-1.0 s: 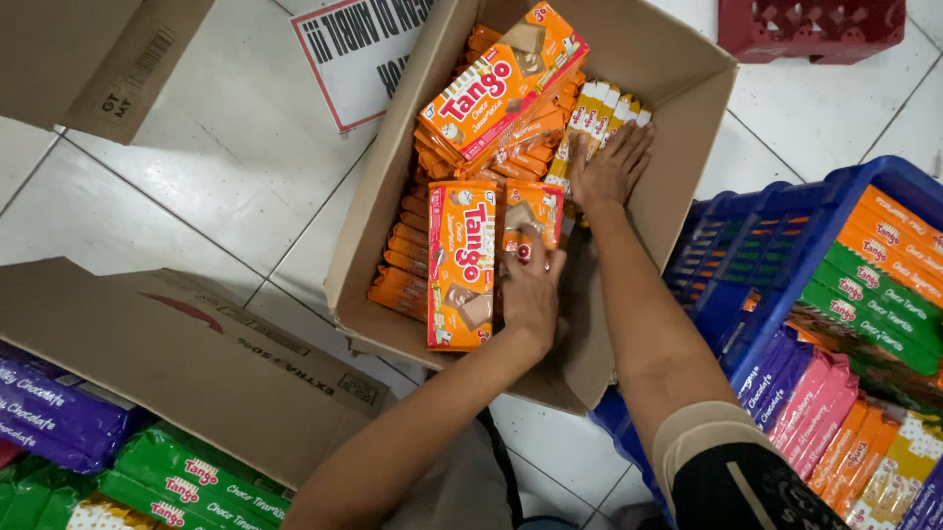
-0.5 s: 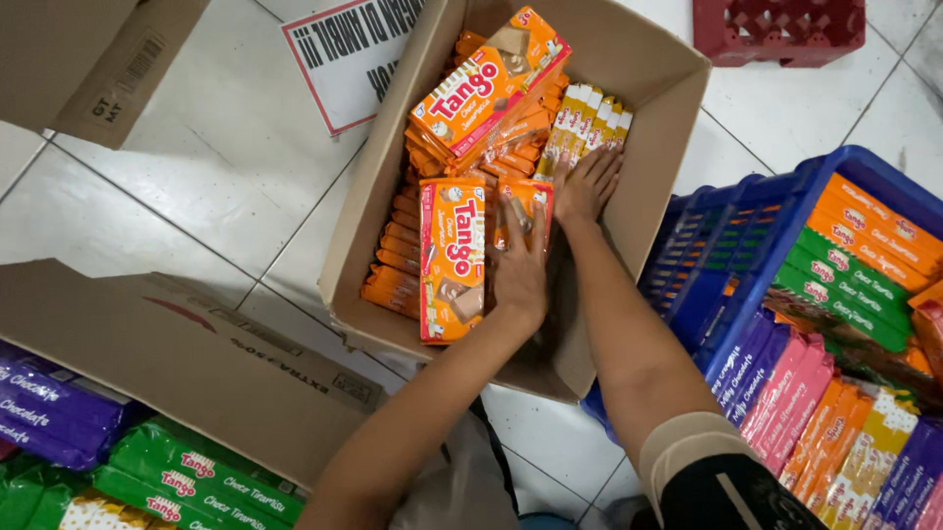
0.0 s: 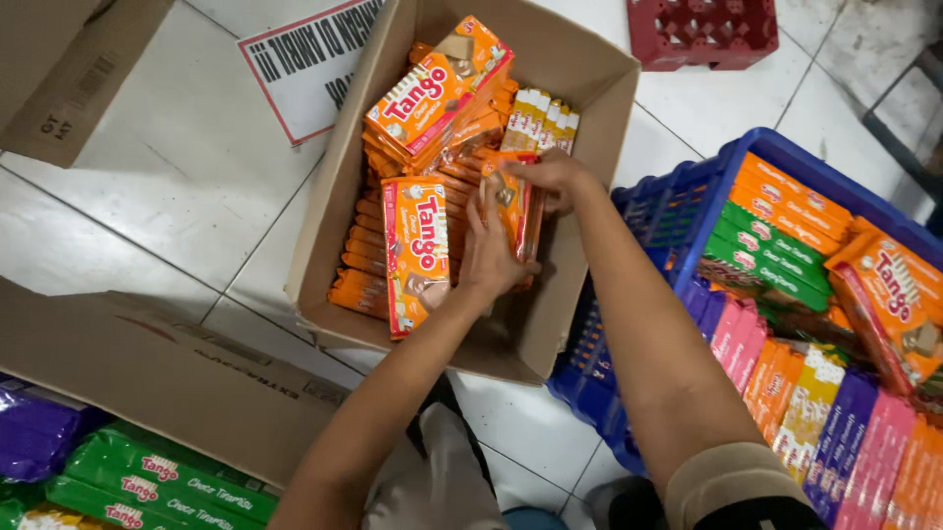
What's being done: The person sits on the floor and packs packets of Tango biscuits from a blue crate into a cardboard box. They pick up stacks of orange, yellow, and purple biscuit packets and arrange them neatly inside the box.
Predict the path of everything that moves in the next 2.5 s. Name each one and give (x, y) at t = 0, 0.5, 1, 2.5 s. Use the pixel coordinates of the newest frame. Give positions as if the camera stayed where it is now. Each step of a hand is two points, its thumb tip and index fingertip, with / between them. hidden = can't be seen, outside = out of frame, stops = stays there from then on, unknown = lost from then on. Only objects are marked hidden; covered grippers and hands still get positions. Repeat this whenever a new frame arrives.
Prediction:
stack of orange Tango packets: (510, 203) (551, 172) (541, 224) (524, 267)
left hand: (537, 266)/(485, 181) (512, 186)/(493, 180) (464, 156)/(483, 154) (481, 151)/(462, 139)
right hand: (496, 169)/(530, 170) (566, 150)/(584, 126) (583, 291)/(586, 203) (513, 222)/(555, 202)

